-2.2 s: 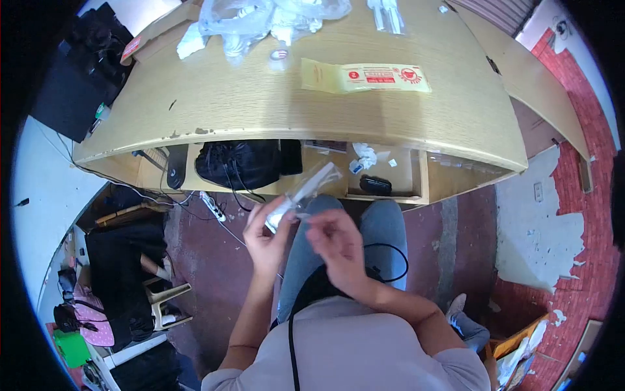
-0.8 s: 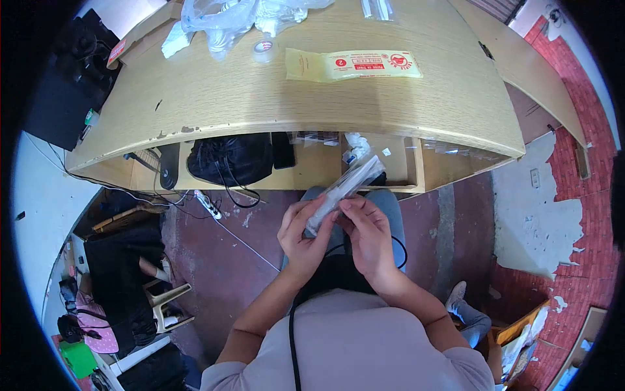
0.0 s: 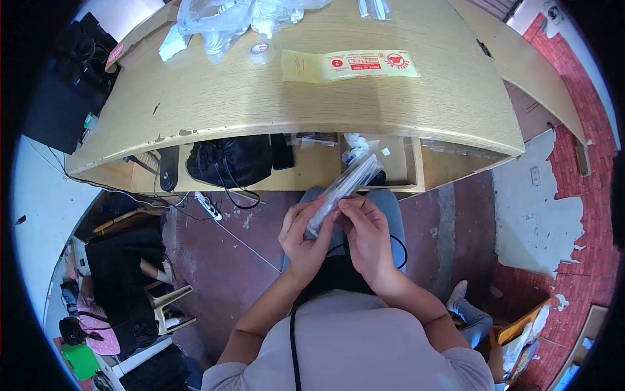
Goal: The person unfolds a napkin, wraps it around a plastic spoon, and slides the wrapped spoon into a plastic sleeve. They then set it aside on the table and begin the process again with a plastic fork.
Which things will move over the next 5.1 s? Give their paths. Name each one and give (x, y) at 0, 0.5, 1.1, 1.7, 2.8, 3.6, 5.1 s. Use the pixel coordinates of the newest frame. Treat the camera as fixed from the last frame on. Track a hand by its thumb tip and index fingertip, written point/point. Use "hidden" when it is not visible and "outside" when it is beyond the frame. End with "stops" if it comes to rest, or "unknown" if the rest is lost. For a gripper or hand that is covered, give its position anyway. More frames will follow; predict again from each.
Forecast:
napkin-wrapped utensil in clear plastic sleeve: (343, 194) (342, 192) (341, 192) (341, 191) (350, 200) (341, 195) (332, 217)
left hand: (330, 214)/(320, 199) (333, 217)/(324, 203) (333, 219)/(324, 206) (331, 219)/(321, 206) (340, 225)/(327, 204) (327, 216)/(314, 194) (328, 217)/(334, 212)
right hand: (348, 205)/(345, 205) (348, 203)/(347, 207) (344, 204)/(343, 207) (343, 206)/(352, 195) (341, 199)/(343, 190) (346, 204)/(343, 205) (346, 245)/(343, 241)

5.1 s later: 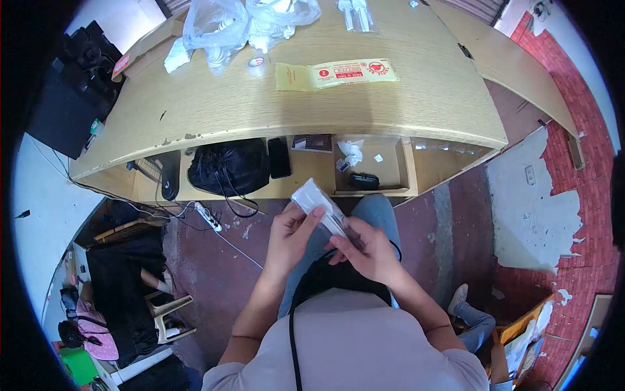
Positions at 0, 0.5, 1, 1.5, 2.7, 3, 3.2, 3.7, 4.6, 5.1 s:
napkin-wrapped utensil in clear plastic sleeve: (322, 210) (323, 204) (321, 207) (322, 209) (378, 16) stops
left hand: (319, 211)/(325, 207) (323, 208)/(339, 204) (322, 203)/(345, 209) (321, 205)/(353, 209) (297, 235)/(303, 226) (296, 232)/(301, 224) (300, 233)/(305, 225) (266, 219)/(274, 217) (281, 80)/(276, 84) (277, 74)/(278, 78)
right hand: (336, 237)/(334, 234) (336, 237)/(331, 233) (333, 239)/(328, 235) (343, 254)/(341, 249) (370, 18)/(382, 28) (380, 24)/(383, 16) (379, 22)/(383, 12) (458, 121)/(457, 110) (420, 251)/(416, 234) (418, 248)/(414, 230)

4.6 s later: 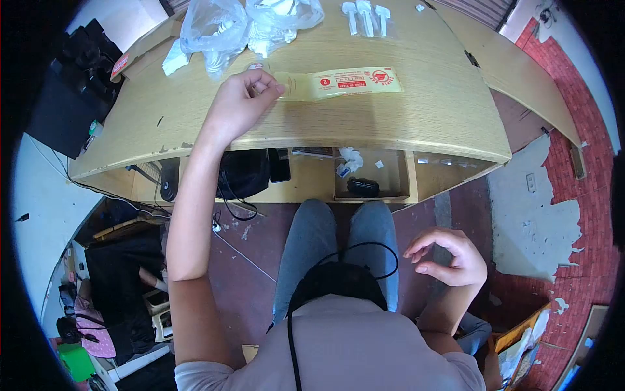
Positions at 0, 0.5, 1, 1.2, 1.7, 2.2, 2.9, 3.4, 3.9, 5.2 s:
left hand: (280, 89)/(275, 93) (276, 84)/(277, 86) outside (165, 21)/(160, 16) (186, 57)/(178, 48) (175, 45)/(172, 44) (160, 37)/(155, 39) (167, 47)/(169, 48) (160, 65)/(155, 73) (165, 65)/(158, 67)
right hand: (417, 269)/(413, 252) (415, 266)/(411, 249) (420, 259)/(417, 243) stops

